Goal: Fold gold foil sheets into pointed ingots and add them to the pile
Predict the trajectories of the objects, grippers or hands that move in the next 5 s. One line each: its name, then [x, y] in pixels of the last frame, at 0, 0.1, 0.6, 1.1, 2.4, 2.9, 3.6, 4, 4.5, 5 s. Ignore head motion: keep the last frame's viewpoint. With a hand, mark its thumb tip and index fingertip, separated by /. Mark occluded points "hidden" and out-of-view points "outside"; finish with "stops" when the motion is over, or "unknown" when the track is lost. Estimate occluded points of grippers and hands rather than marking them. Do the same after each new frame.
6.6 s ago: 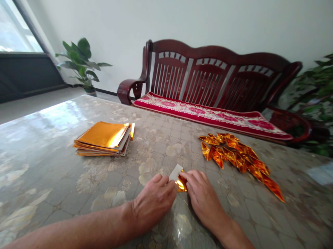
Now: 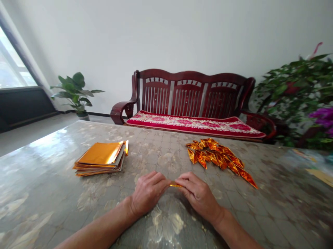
folded gold foil sheet: [175, 185] [174, 184] [167, 184] [161, 193] [169, 187] [172, 187] [172, 189] [172, 185] [171, 189] [170, 191]
left hand: [168, 184]/[171, 185] [168, 182]/[169, 185] [167, 175]/[167, 184] [173, 187]/[172, 193] [168, 182]/[169, 187] [173, 186]/[170, 188] [168, 183]/[169, 190] [171, 185]/[174, 182] [171, 184]/[173, 188] [173, 183]/[171, 183]
right hand: [180, 187]/[174, 182] [179, 186]/[173, 184] [176, 197]/[167, 192] [172, 188]/[167, 183] [176, 183]/[171, 180] [174, 182]/[175, 189] [177, 181]/[175, 176] [175, 180]/[173, 176] [175, 182]/[171, 179] [177, 181]/[172, 179]

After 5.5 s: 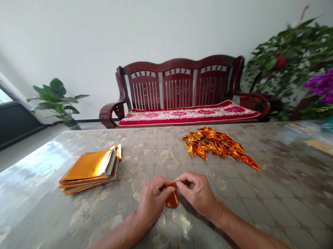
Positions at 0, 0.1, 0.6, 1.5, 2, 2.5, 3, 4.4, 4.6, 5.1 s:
folded gold foil sheet: [173, 196] [173, 196] [172, 195] [171, 197] [172, 200] [174, 200] [171, 198] [173, 173] [175, 174] [170, 181]
left hand: [172, 186]/[174, 189] [172, 187]/[174, 189] [171, 185]/[173, 188] [170, 183]/[171, 189] [172, 184]/[173, 190] [174, 185]/[176, 188] [170, 182]/[171, 185] [161, 168]/[159, 172] [162, 170]/[161, 173] [165, 176]/[165, 179]
right hand: [179, 182]/[176, 187] [180, 182]/[176, 188] [179, 183]/[178, 190] [176, 179]/[176, 186] [173, 182]/[176, 186] [175, 180]/[178, 184] [173, 180]/[176, 186] [184, 173]/[178, 169] [189, 167]/[181, 167] [175, 179]/[171, 176]

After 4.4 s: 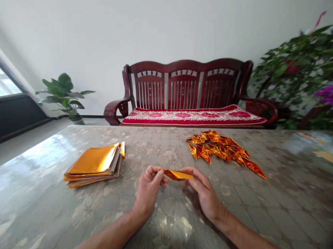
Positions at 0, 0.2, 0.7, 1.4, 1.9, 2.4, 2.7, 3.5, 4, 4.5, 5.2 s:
folded gold foil sheet: [177, 175] [179, 176] [174, 182] [175, 185] [173, 179] [176, 177] [174, 179] [172, 181] [171, 188] stops
left hand: [165, 169]/[163, 172] [167, 171]/[164, 174] [169, 177]/[168, 180] [171, 179]/[172, 183] [165, 173]/[165, 175] [165, 174]/[167, 177] [165, 175]/[166, 179] [168, 174]/[163, 176] [167, 183]/[169, 181] [166, 185]/[171, 181] [167, 186]/[172, 186]
right hand: [188, 176]/[182, 171] [194, 170]/[185, 169] [179, 181]/[175, 178] [179, 181]/[177, 185] [181, 178]/[178, 173] [183, 178]/[182, 171] [183, 178]/[181, 172] [182, 179]/[181, 179] [179, 186]/[174, 185] stops

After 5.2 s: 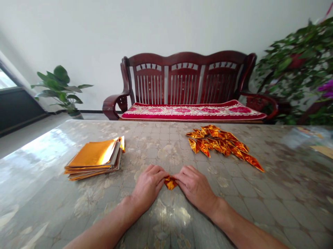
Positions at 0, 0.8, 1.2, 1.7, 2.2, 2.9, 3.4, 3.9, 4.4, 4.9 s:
folded gold foil sheet: [170, 183] [171, 183] [171, 184] [173, 188] [176, 177] [175, 175] [175, 176] [177, 179] [174, 177] [179, 173]
left hand: [167, 178]/[171, 178] [169, 179]/[165, 184] [169, 184]/[166, 178] [168, 186]/[164, 185] [173, 178]/[175, 183] [173, 176]/[176, 181] [174, 176]/[176, 180] [175, 179]/[176, 184] [173, 177]/[174, 182] [170, 174]/[171, 178]
right hand: [176, 179]/[173, 180] [175, 184]/[174, 185] [176, 181]/[178, 182] [177, 183]/[179, 183] [180, 176]/[182, 175] [183, 172]/[183, 173] [181, 175]/[179, 176] [180, 176]/[181, 182] [184, 169]/[185, 175] [183, 168]/[184, 173]

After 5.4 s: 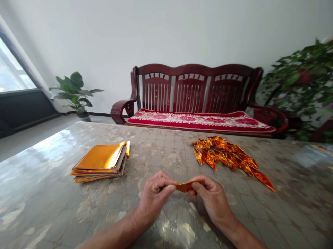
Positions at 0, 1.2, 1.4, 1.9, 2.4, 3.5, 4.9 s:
left hand: [176, 185]/[179, 187] [172, 181]/[172, 180] [173, 183]/[172, 178] [168, 180]/[171, 181] [170, 182]/[170, 178] [169, 179]/[167, 171] [174, 181]/[168, 174]

